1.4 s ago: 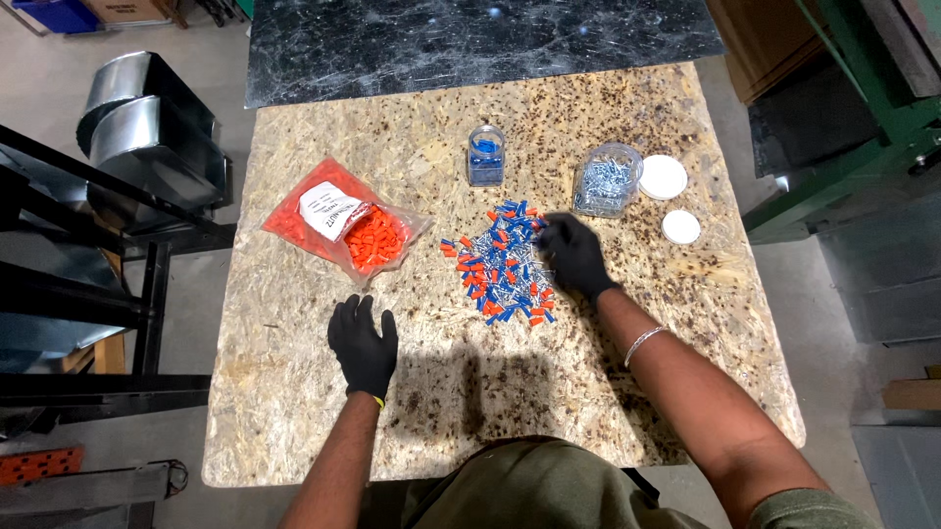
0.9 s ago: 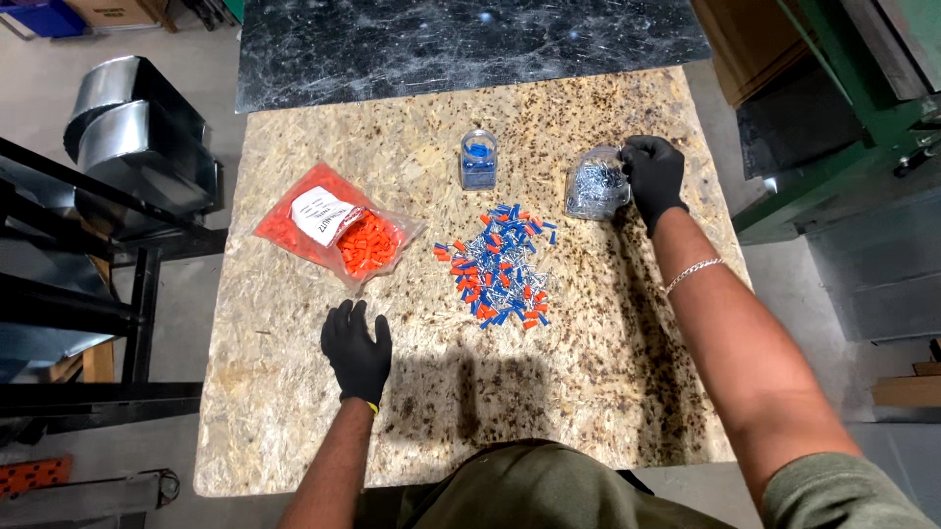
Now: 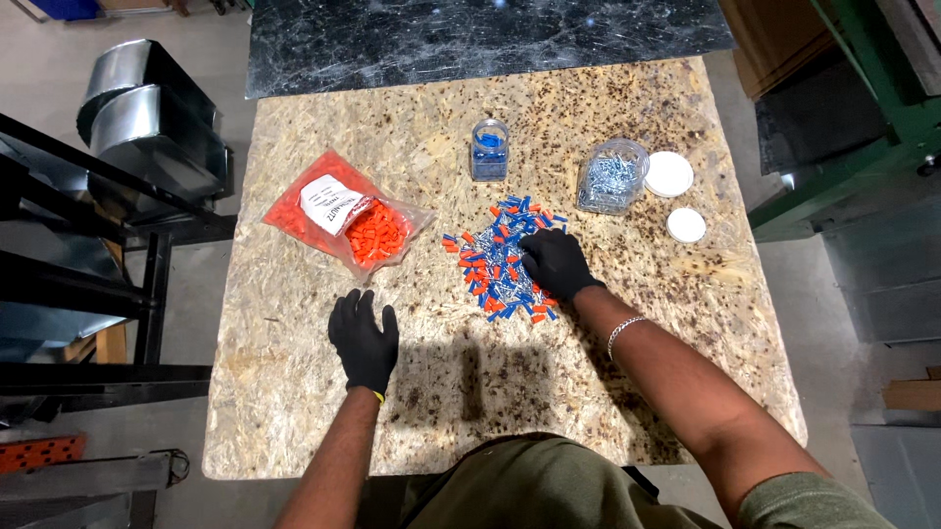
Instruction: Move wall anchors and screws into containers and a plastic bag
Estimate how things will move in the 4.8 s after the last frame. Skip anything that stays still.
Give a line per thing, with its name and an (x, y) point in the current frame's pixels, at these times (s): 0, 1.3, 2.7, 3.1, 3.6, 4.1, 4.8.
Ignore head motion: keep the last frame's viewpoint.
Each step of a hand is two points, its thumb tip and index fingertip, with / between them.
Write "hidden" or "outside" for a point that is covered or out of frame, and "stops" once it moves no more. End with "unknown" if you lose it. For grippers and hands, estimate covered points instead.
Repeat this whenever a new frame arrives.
right hand: (521, 257)/(520, 248) (613, 165)/(608, 172) (620, 167)/(622, 168) (544, 237)/(540, 225) (513, 254)/(516, 250) (542, 225)/(535, 223) (621, 146)/(622, 141)

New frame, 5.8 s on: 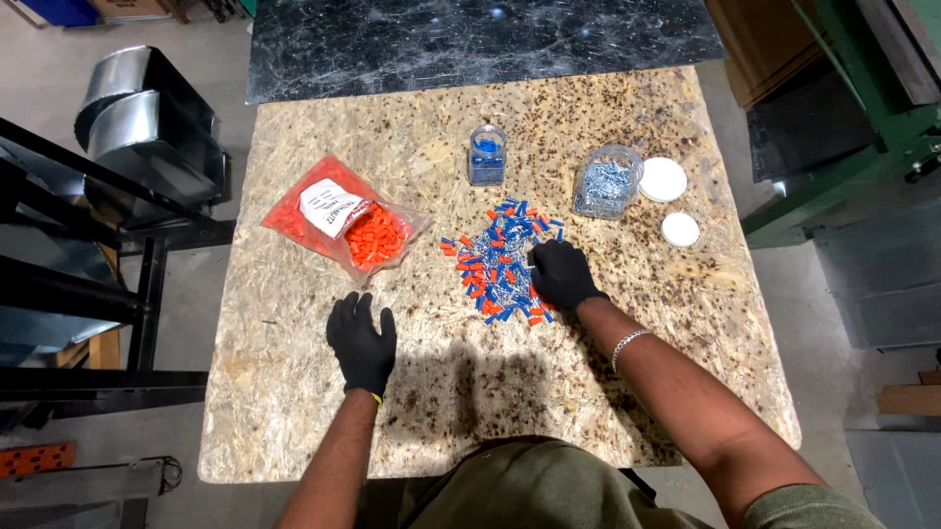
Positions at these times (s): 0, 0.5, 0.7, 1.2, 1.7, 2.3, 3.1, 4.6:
right hand: (529, 272)/(537, 266) (537, 247)/(528, 243) (575, 204)/(576, 202) (575, 215)/(573, 204) (512, 253)/(511, 249) (522, 248)/(518, 249) (627, 157)/(630, 148) (522, 245)/(521, 247)

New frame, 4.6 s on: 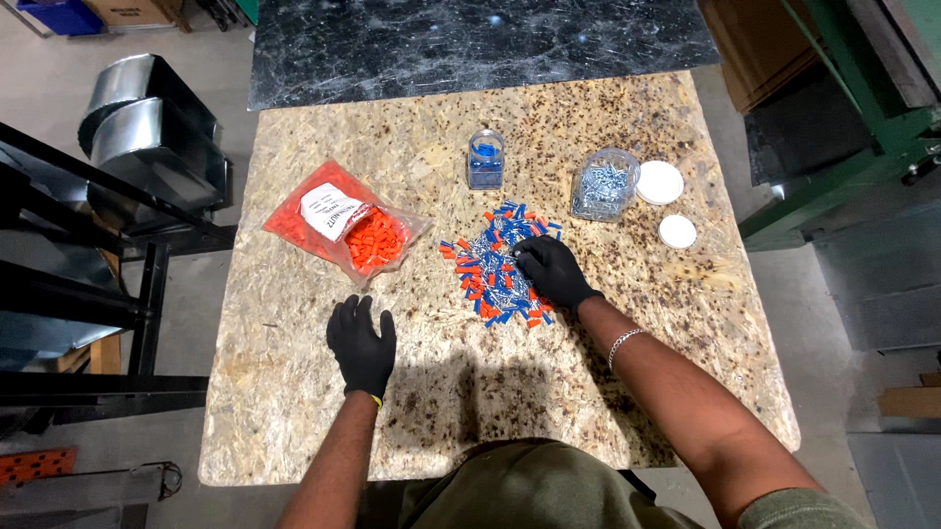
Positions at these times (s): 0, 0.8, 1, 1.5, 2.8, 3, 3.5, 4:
right hand: (521, 249)/(519, 251) (647, 158)/(643, 141) (552, 221)/(552, 223) (510, 259)/(513, 256) (625, 142)/(620, 131) (535, 244)/(535, 235) (516, 277)/(516, 273) (531, 246)/(519, 239)

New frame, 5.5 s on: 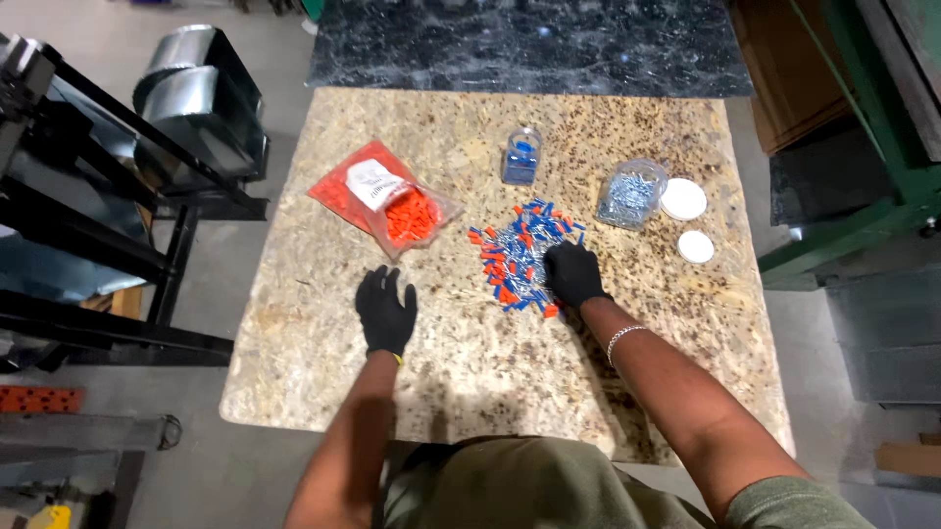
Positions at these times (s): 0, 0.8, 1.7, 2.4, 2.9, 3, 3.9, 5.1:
small silver screw: hidden hidden hidden hidden (520, 226) (527, 227) (652, 168) hidden
right hand: (542, 263)/(550, 266) (541, 247)/(542, 253) (646, 177)/(643, 174) (513, 236)/(505, 229) (521, 228)/(523, 233) (528, 229)/(527, 232) (652, 170)/(653, 164) (539, 230)/(538, 232)

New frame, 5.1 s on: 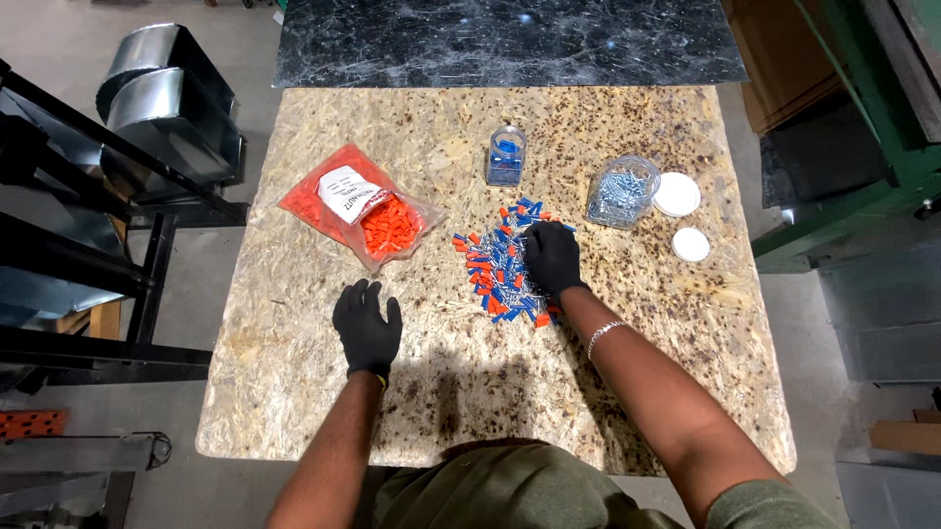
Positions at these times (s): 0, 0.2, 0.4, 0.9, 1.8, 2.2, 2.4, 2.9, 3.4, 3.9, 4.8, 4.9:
right hand: (528, 237)/(526, 239) (537, 234)/(530, 229) (539, 234)/(531, 227) (646, 175)/(647, 161) (520, 257)/(522, 248) (530, 250)/(531, 250) (533, 251)/(530, 248) (528, 259)/(526, 261) (653, 162)/(651, 151) (523, 241)/(526, 240) (528, 241)/(525, 241) (531, 238)/(528, 238)

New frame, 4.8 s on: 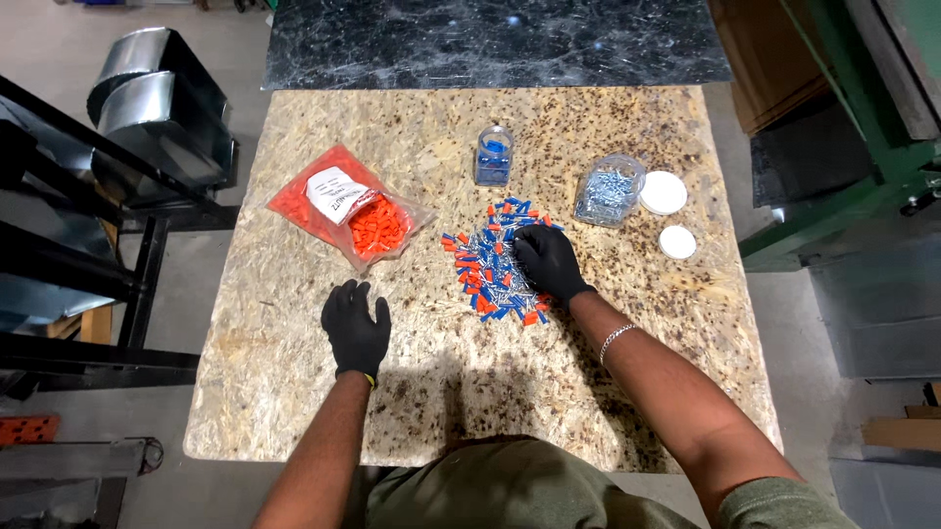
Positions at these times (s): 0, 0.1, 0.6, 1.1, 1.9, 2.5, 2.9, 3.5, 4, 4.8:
right hand: (515, 242)/(513, 242) (518, 239)/(516, 238) (616, 177)/(620, 171) (509, 280)/(511, 267) (526, 256)/(528, 248) (625, 186)/(625, 172) (498, 250)/(494, 244) (482, 241)/(485, 238) (523, 248)/(520, 253) (634, 178)/(631, 163)

